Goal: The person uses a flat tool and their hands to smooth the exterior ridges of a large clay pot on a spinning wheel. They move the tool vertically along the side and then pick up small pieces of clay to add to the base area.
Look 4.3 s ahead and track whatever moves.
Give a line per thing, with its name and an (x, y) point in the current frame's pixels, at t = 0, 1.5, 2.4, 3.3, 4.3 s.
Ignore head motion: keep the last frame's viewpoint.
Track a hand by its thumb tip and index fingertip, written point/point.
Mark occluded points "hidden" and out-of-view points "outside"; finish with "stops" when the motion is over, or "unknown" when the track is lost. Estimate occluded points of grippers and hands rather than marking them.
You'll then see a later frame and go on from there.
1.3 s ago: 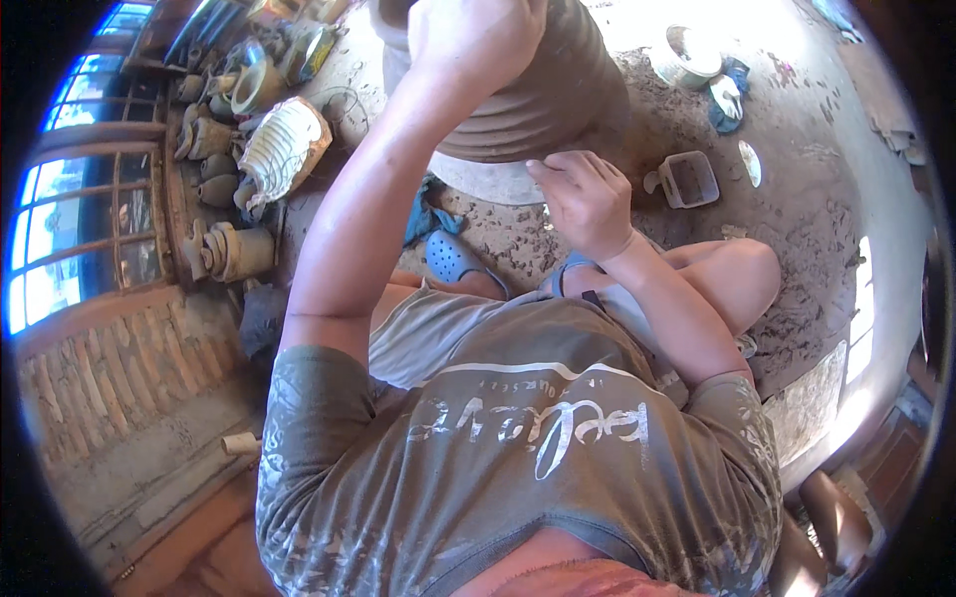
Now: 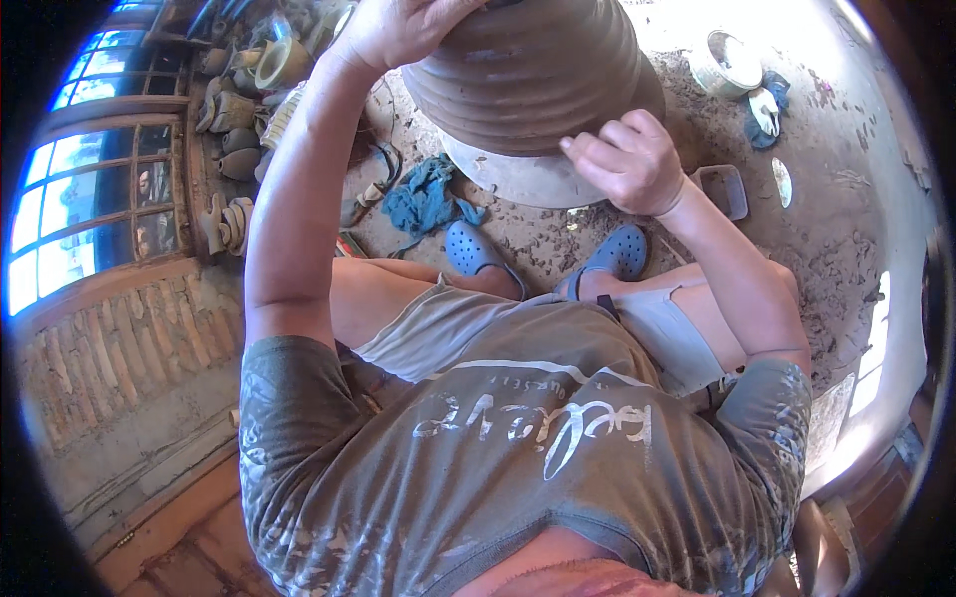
large ridged clay pot: (520, 67) (526, 50) (526, 50) (530, 50) (534, 52)
round pottery wheel: (545, 157) (610, 138) (610, 138) (578, 133) (583, 133)
left hand: outside (621, 232)/(585, 214) (663, 223)/(644, 236) outside/(469, 1) (456, 10)/outside
right hand: (584, 155)/(579, 152) (604, 245)/(631, 209) (647, 255)/(663, 227) (772, 305)/(769, 319) (749, 302)/(748, 306)

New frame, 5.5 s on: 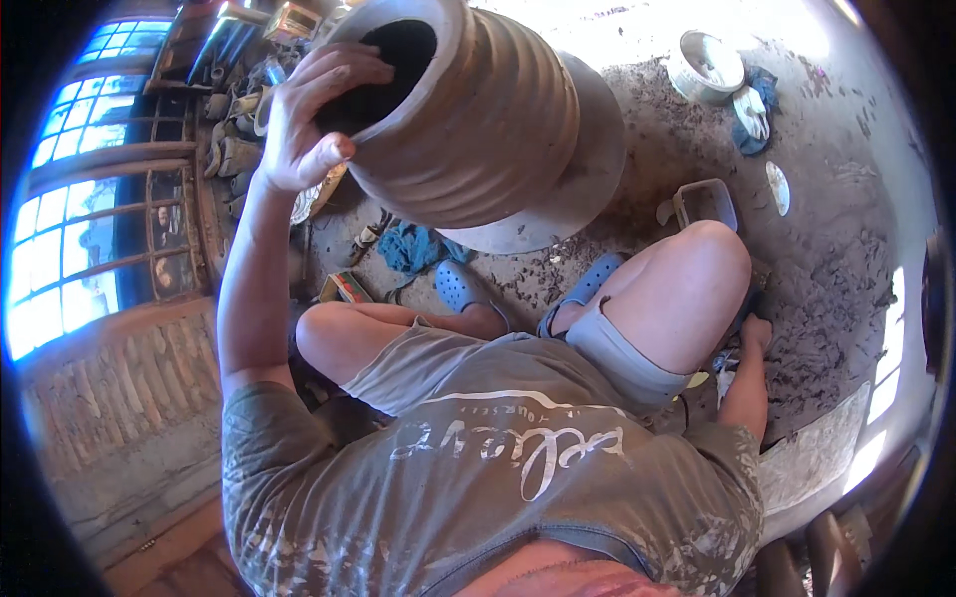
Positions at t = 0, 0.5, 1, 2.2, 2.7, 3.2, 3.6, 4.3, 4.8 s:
large ridged clay pot: (445, 107) (441, 108) (441, 108) (441, 108) (441, 108) (441, 108) (441, 108) (475, 132) (483, 133)
round pottery wheel: (545, 172) (527, 186) (527, 186) (527, 186) (527, 186) (527, 186) (527, 186) (502, 206) (525, 206)
lump of clay: hidden hidden (700, 330) (256, 196) (494, 322) (493, 289) (451, 240) (435, 148) (423, 64)
left hand: (360, 149)/(381, 71) (464, 252)/(424, 171) (549, 283)/(552, 300) (207, 210)/(256, 137) (501, 346)/(526, 323) (493, 302)/(507, 291) (460, 251)/(450, 225) (410, 69)/(392, 62) (446, 67)/(423, 41)
right hand: (756, 315)/(759, 325) (796, 259)/(792, 257) (654, 320)/(678, 324) (764, 471)/(769, 471) (545, 327)/(549, 292) (512, 310)/(504, 289) (538, 277)/(540, 260) (539, 226)/(539, 221) (578, 187)/(578, 186)

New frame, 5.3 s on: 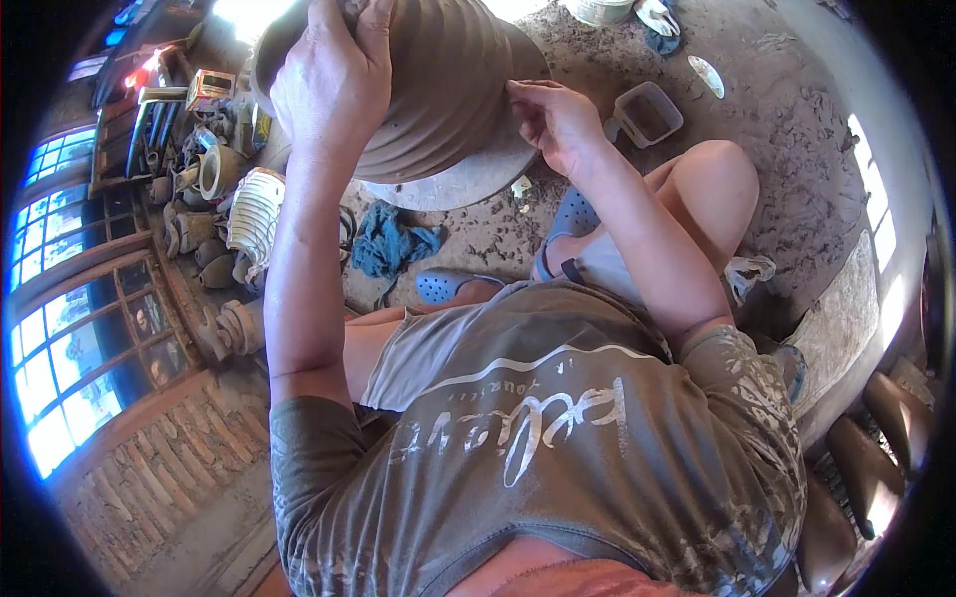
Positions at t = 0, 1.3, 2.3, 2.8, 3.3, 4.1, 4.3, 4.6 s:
large ridged clay pot: (415, 82) (412, 93) (392, 93) (374, 86) (374, 86) (397, 79) (403, 76) (393, 88)
round pottery wheel: (471, 157) (469, 151) (472, 149) (459, 154) (459, 154) (436, 171) (440, 165) (430, 166)
lump of clay: (353, 12) hidden (283, 65) (466, 229) (478, 221) hidden hidden hidden
left hand: (375, 7)/(340, 8) (364, 20)/(339, 13) (279, 74)/(271, 48) (487, 234)/(485, 245) (477, 212)/(503, 229) (291, 37)/(279, 33) (317, 17)/(313, 28) (283, 35)/(302, 31)
right hand: (511, 84)/(516, 87) (447, 166)/(450, 180) (541, 46)/(538, 50) (488, 251)/(469, 219) (496, 226)/(483, 210) (474, 137)/(476, 123) (467, 133)/(475, 123) (452, 138)/(477, 127)

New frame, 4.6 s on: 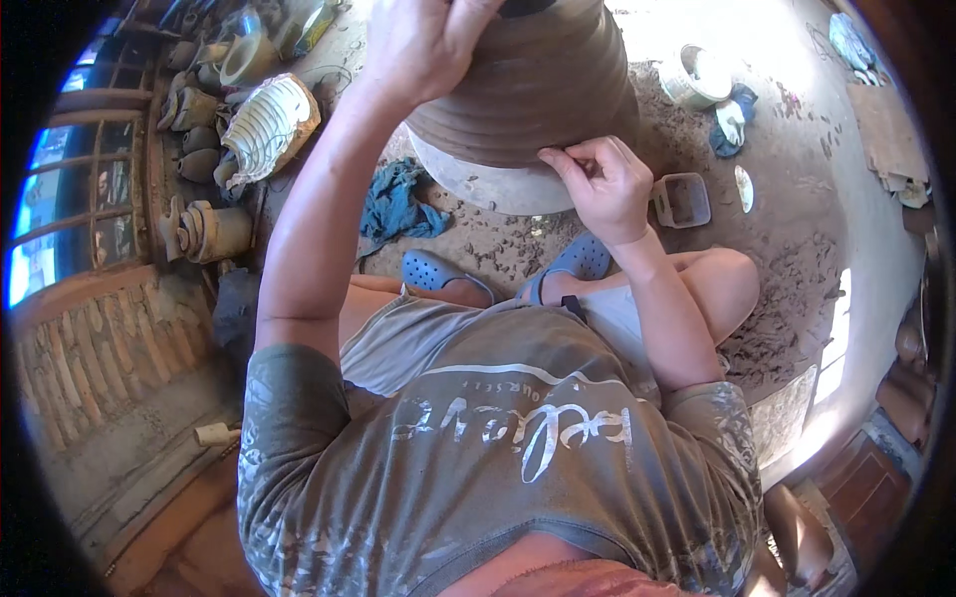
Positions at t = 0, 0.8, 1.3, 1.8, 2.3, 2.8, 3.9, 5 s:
large ridged clay pot: (520, 78) (516, 77) (529, 64) (537, 71) (528, 68) (521, 63) (501, 55) (501, 55)
round pottery wheel: (511, 169) (526, 174) (553, 176) (555, 176) (572, 167) (538, 172) (528, 170) (528, 170)
lump of clay: hidden outside outside outside outside outside (535, 236) (484, 125)
left hand: outside (573, 42)/outside (560, 5)/outside (573, 7)/outside (568, 11)/outside outside (548, 232)/(541, 255) (521, 141)/(493, 119)
right hand: (548, 155)/(576, 159) (566, 171)/(599, 118) (618, 120)/(617, 118) (621, 98)/(618, 107) (539, 190)/(550, 189) (552, 159)/(577, 168) (546, 256)/(543, 224) (600, 194)/(601, 180)

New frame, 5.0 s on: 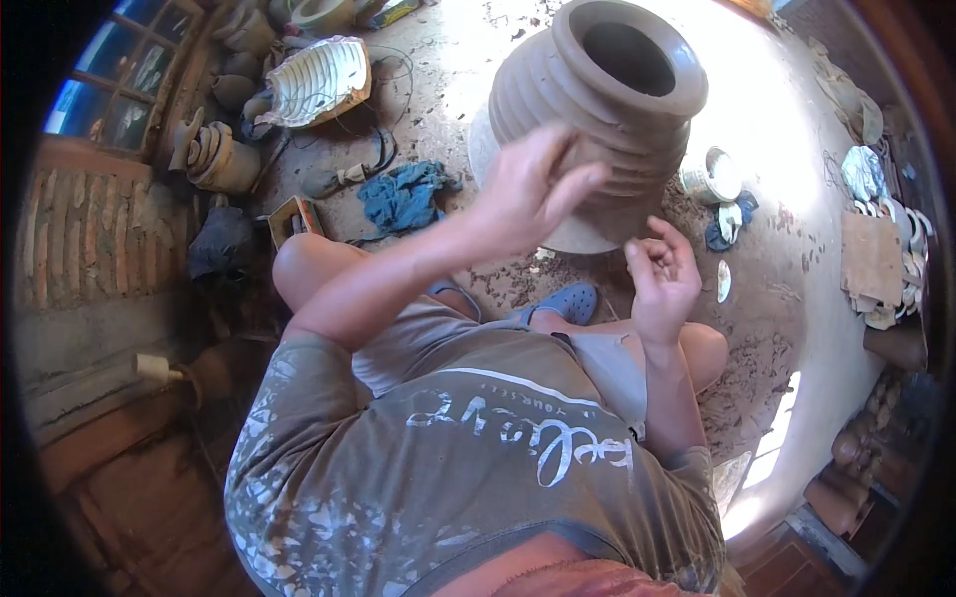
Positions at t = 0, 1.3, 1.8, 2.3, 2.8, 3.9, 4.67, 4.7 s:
large ridged clay pot: (597, 101) (602, 122) (599, 126) (605, 131) (614, 127) (598, 114) stops
round pottery wheel: (583, 212) (557, 204) (567, 195) (588, 207) (616, 216) (565, 205) (522, 190) (522, 190)
lump of clay: (583, 157) hidden (648, 78) (675, 92) hidden (547, 251) hidden hidden
left hand: (610, 181)/(589, 155) (688, 99)/(661, 78) (669, 114)/(651, 73) (683, 121)/(659, 73) (699, 101)/(676, 65) (556, 246)/(537, 245) (555, 257)/(557, 234) (553, 257)/(556, 235)
right hand: (634, 245)/(637, 234) (595, 188)/(611, 197) (635, 190)/(652, 205) (635, 209)/(671, 170) (533, 242)/(563, 195) (569, 276)/(577, 265) (555, 186)/(552, 181) (554, 185)/(552, 181)

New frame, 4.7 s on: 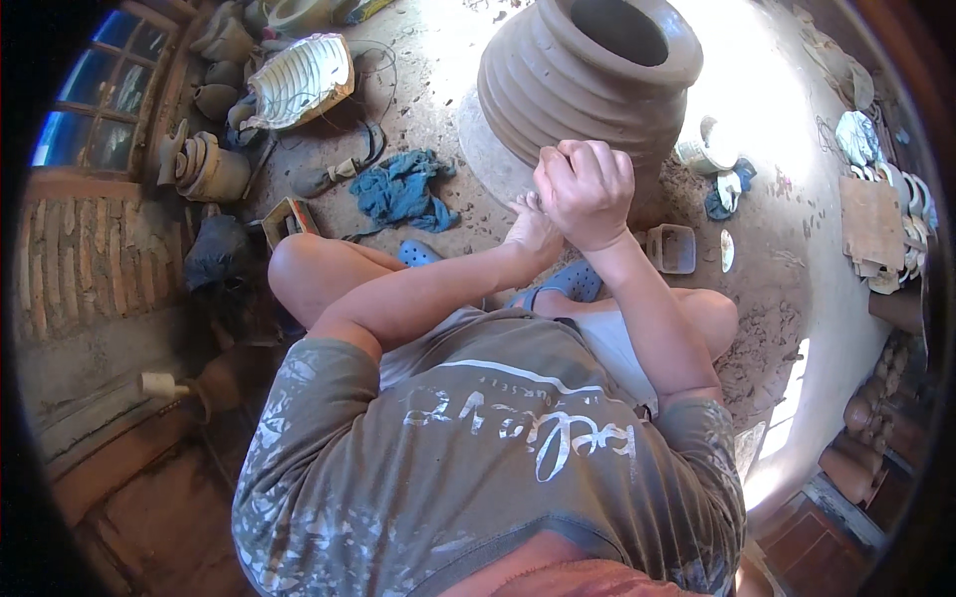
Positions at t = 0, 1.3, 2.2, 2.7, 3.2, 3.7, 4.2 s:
large ridged clay pot: (589, 82) (564, 89) (552, 75) (546, 80) (562, 91) (562, 85) (588, 80)
round pottery wheel: (515, 172) (544, 183) (566, 186) (567, 187) (564, 193) (532, 190) (610, 190)
lump of clay: hidden hidden (468, 171) (479, 189) (498, 200) (520, 214) (547, 231)
left hand: (553, 237)/(553, 215) (453, 163)/(447, 154) (474, 177)/(465, 156) (480, 205)/(473, 173) (541, 246)/(529, 223) (561, 254)/(567, 230) (552, 228)/(537, 231)
right hand: (550, 162)/(548, 157) (657, 163)/(663, 156) (666, 145)/(660, 146) (666, 130)/(666, 141) (657, 160)/(657, 170) (584, 186)/(586, 198) (566, 248)/(575, 226)

